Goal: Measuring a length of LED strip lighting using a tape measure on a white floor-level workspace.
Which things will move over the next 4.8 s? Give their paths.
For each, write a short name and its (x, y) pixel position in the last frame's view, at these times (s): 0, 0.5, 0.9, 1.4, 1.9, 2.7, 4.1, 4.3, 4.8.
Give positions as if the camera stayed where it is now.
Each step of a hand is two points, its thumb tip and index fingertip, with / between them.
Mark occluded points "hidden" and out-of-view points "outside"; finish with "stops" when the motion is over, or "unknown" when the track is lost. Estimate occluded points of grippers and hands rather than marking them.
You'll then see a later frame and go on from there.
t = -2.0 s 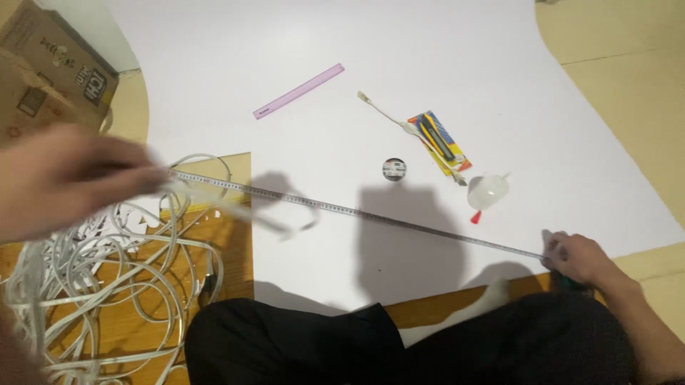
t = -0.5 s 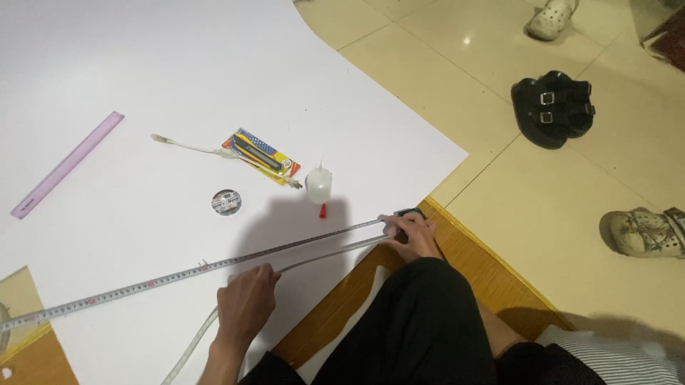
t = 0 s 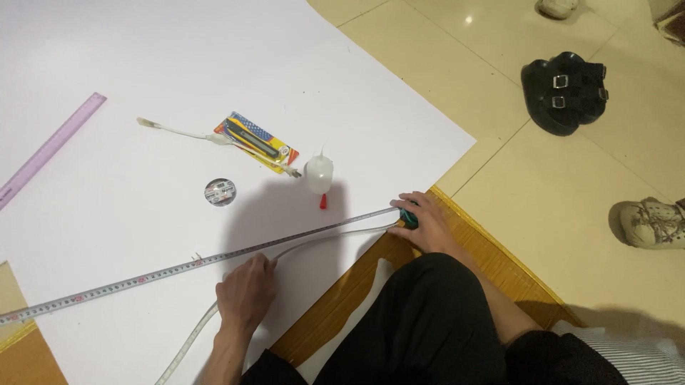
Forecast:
green and black tape measure: (408, 218) (409, 202) (407, 201) (408, 200) (405, 204) (397, 196) (449, 184) (446, 189) (455, 188)
long white LED strip: (294, 248) (291, 246) (294, 249) (290, 250) (287, 251) (237, 319) (244, 339) (231, 304) (242, 290)
left hand: (271, 261)/(261, 278) (272, 260)/(266, 275) (273, 261)/(270, 274) (275, 260)/(271, 260) (271, 257)/(269, 256) outside outside outside (72, 375)/outside
right hand: (390, 236)/(392, 205) (399, 220)/(405, 206) (398, 218)/(400, 207) (395, 216)/(402, 209) (388, 222)/(398, 202) (387, 218)/(393, 204) (437, 210)/(446, 196) (436, 208)/(443, 198) (445, 207)/(457, 195)

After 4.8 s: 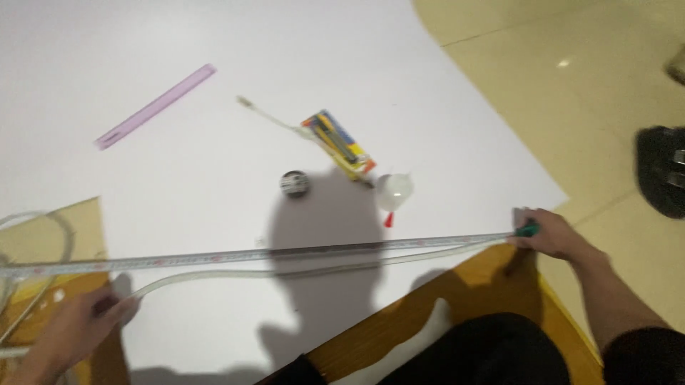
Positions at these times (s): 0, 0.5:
left hand: (130, 307)/(118, 322) (112, 290)/(102, 297)

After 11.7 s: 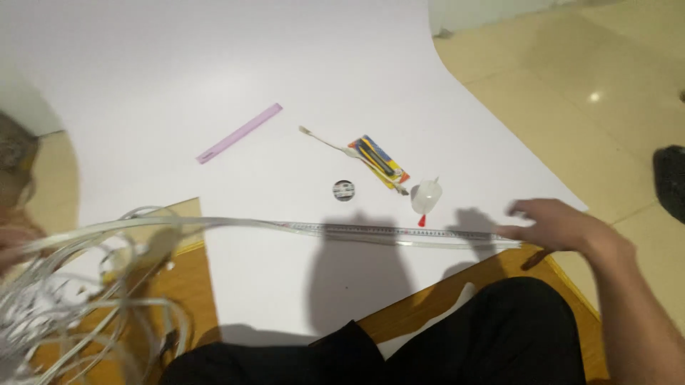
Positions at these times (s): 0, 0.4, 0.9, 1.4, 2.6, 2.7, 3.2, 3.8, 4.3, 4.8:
green and black tape measure: (531, 234) (552, 233) stops
long white LED strip: (225, 221) (261, 278) (291, 338) (302, 341) (319, 304) (318, 304) (325, 302) (318, 298) (328, 292) (337, 293)
left hand: (39, 255)/(40, 247) (225, 307)/(240, 283) (285, 348)/(292, 343) (292, 355)/(300, 353) (302, 229)/(294, 226) (304, 229)/(295, 226) (312, 195)/(303, 194) (278, 297)/(268, 313) (287, 295)/(271, 314) (319, 300)/(320, 292)
right hand: (503, 228)/(511, 215) (295, 301)/(287, 267) (298, 352)/(306, 352) (305, 352)/(312, 352) (339, 305)/(341, 310) (340, 308)/(341, 312) (344, 306)/(346, 309) (354, 299)/(355, 302) (370, 295)/(366, 298) (361, 298)/(355, 296)

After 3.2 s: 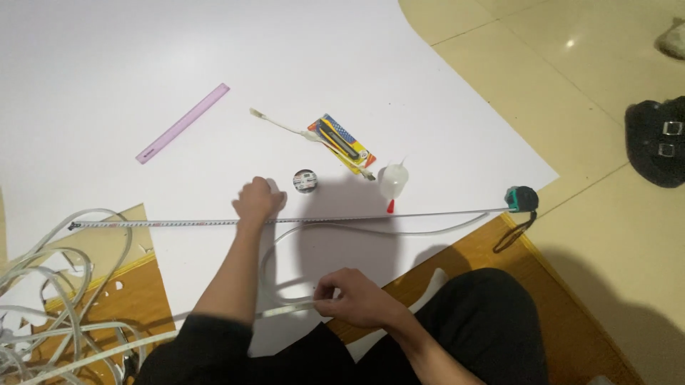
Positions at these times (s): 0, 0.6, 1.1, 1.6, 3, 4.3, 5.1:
left hand: (278, 196)/(269, 196) (247, 310)/(238, 327) (251, 308)/(237, 331) (284, 309)/(286, 300) (312, 316)/(306, 309) (289, 313)/(304, 301) (287, 311)/(300, 319)
right hand: (319, 308)/(321, 311) (325, 301)/(328, 303) (340, 295)/(338, 299) (331, 300)/(325, 299) (324, 304)/(320, 302) (323, 303)/(317, 302) (319, 311)/(315, 308)

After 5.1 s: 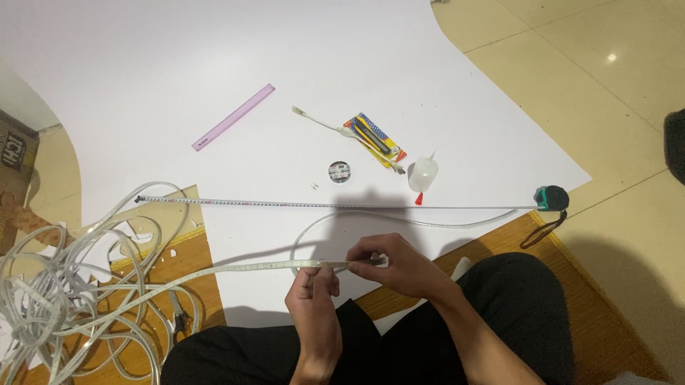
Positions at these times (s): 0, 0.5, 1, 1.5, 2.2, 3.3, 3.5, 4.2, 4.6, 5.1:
long white LED strip: (334, 264) (335, 265) (330, 264) (320, 264) (320, 263) (317, 260) (318, 260) (324, 259) (345, 266) (354, 262)
left hand: (325, 270)/(336, 278) (326, 270)/(337, 279) (327, 272)/(337, 272) (322, 270)/(332, 274) (321, 271)/(331, 275) (318, 266)/(330, 278) (319, 265)/(331, 273) (320, 266)/(332, 270) (340, 272)/(341, 268) (345, 268)/(349, 268)
right hand: (354, 270)/(350, 269) (354, 272)/(349, 269) (351, 272)/(347, 271) (345, 273)/(341, 271) (347, 273)/(339, 268) (556, 170)/(526, 162) (497, 181)/(472, 173) (353, 266)/(347, 271) (363, 270)/(361, 271) (371, 267)/(363, 265)

